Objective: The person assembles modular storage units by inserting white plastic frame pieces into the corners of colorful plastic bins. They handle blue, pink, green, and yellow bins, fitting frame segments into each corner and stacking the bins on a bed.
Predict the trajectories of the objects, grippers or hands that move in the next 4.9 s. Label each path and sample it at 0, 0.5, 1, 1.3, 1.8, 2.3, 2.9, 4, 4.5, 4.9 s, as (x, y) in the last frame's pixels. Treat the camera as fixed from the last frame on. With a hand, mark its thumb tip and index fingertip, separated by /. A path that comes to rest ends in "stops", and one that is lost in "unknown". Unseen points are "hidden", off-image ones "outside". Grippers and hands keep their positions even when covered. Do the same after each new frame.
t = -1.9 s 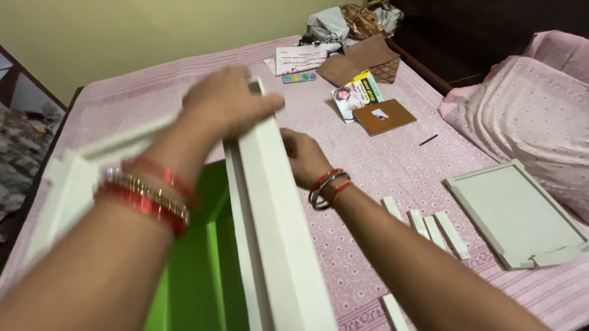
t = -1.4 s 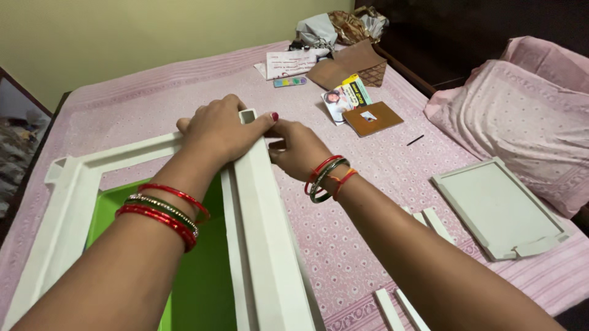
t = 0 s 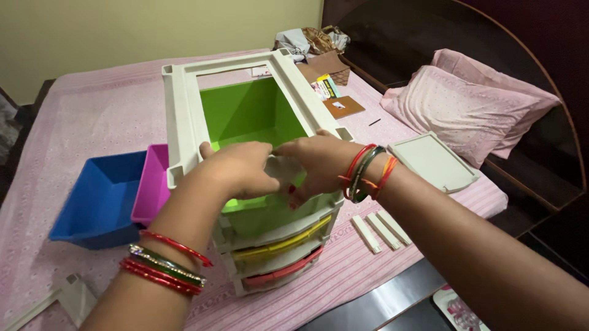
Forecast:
white rectangular plastic frame: (253, 120) (250, 122) (222, 85) (136, 111) outside outside outside (96, 305) (101, 330) (127, 323)
left hand: (276, 191)/(268, 162) (267, 193)/(267, 170) (269, 183)/(256, 144) (222, 218)/(199, 171) outside/(51, 292) outside outside outside outside outside
right hand: (296, 210)/(275, 154) (292, 191)/(275, 154) (288, 177)/(264, 132) (250, 209)/(210, 171) (145, 308)/(56, 295) outside outside outside/(134, 330) outside outside

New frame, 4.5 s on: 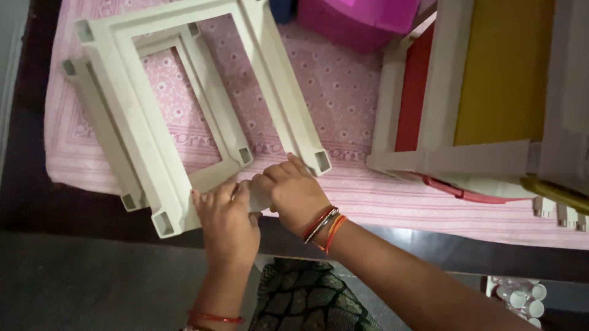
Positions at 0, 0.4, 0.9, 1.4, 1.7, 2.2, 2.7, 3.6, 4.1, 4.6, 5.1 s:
white rectangular plastic frame: (202, 101) (229, 109) (251, 113) (246, 115) (241, 114) (250, 138) stops
left hand: (254, 215)/(245, 182) (261, 205)/(257, 177) (276, 197)/(274, 172) (272, 181)/(274, 172) (281, 193)/(270, 173) (270, 185)/(259, 159) (390, 207)/(383, 140) unknown
right hand: (274, 208)/(256, 179) (282, 204)/(265, 175) (293, 196)/(281, 174) (293, 191)/(285, 170) (288, 188)/(281, 170) (291, 193)/(276, 166) (422, 263)/(429, 195) unknown

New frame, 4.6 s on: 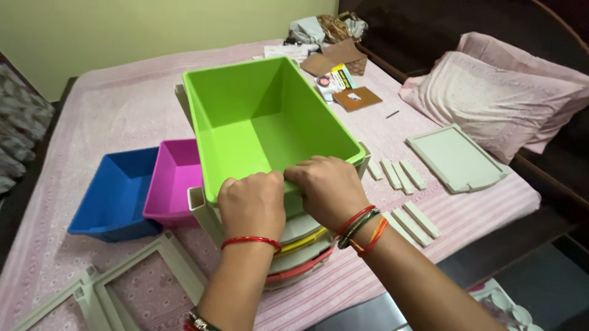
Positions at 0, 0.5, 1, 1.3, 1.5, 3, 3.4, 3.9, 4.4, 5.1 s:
green plastic bin: (267, 129) (229, 82) (181, 34) (93, 67) (27, 97) outside outside outside outside outside
left hand: (267, 187)/(273, 189) (231, 160)/(238, 160) (138, 135)/(152, 136) outside outside outside outside outside outside outside
right hand: (306, 191)/(292, 183) (273, 155)/(261, 147) (199, 131)/(173, 117) (30, 200)/outside outside outside outside outside outside outside

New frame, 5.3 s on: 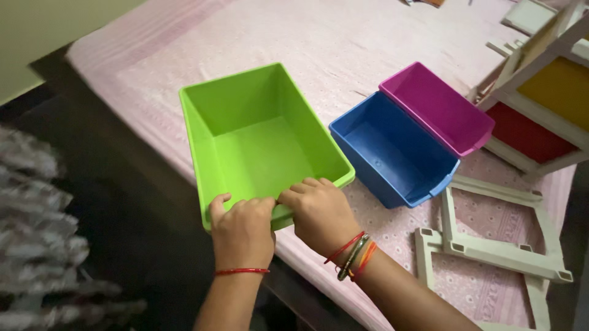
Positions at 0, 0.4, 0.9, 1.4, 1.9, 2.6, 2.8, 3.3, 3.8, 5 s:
green plastic bin: (260, 145) (253, 137) (253, 137) (250, 140) (247, 133) (251, 118) (251, 118) (251, 118) (251, 118) hidden
left hand: (261, 212)/(272, 210) (246, 163)/(254, 165) (251, 153)/(255, 158) (252, 170)/(259, 172) (250, 166)/(255, 168) (267, 180)/(274, 160) (291, 187)/(293, 165) (389, 234)/(390, 204) (561, 317)/(585, 283) outside
right hand: (297, 211)/(286, 207) (267, 162)/(264, 159) (264, 162)/(263, 156) (268, 175)/(265, 170) (266, 165)/(261, 156) (289, 186)/(280, 158) (314, 200)/(306, 166) (405, 255)/(412, 215) outside outside

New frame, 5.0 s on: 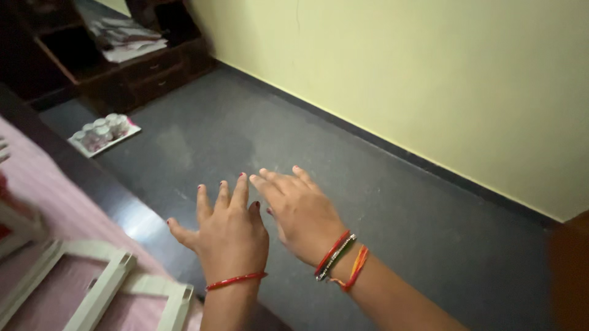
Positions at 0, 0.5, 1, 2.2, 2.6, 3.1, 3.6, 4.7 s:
left hand: (252, 209)/(241, 178) (262, 133)/(252, 108) (259, 118)/(248, 99) (70, 88)/(41, 69) outside outside outside outside
right hand: (271, 209)/(255, 176) (276, 128)/(267, 102) (271, 110)/(257, 85) (81, 74)/(51, 53) (8, 63)/outside outside outside outside

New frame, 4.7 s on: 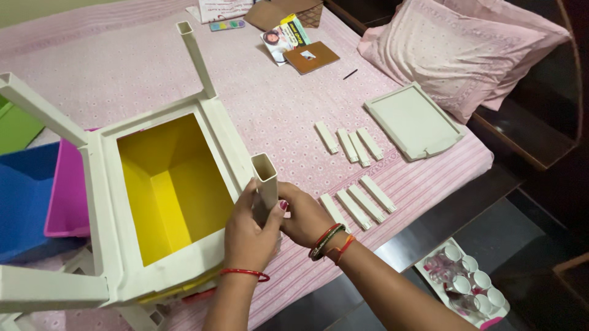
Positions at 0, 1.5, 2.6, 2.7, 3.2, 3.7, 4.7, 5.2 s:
white plastic corner post: (266, 186) (283, 192) (245, 133) (243, 137) (282, 150) (307, 147) (302, 138) (300, 155)
left hand: (280, 205)/(256, 178) (296, 186)/(282, 187) (268, 118)/(274, 125) (266, 125)/(274, 129) (290, 134)/(303, 145) (295, 142)/(311, 147) (294, 142)/(302, 147) (295, 159)/(301, 167)
right hand: (268, 217)/(259, 191) (275, 222)/(274, 211) (275, 207)/(273, 181) (289, 187)/(286, 158) (294, 169)/(292, 158) (318, 162)/(321, 151) (312, 150)/(304, 147) (311, 166)/(306, 163)

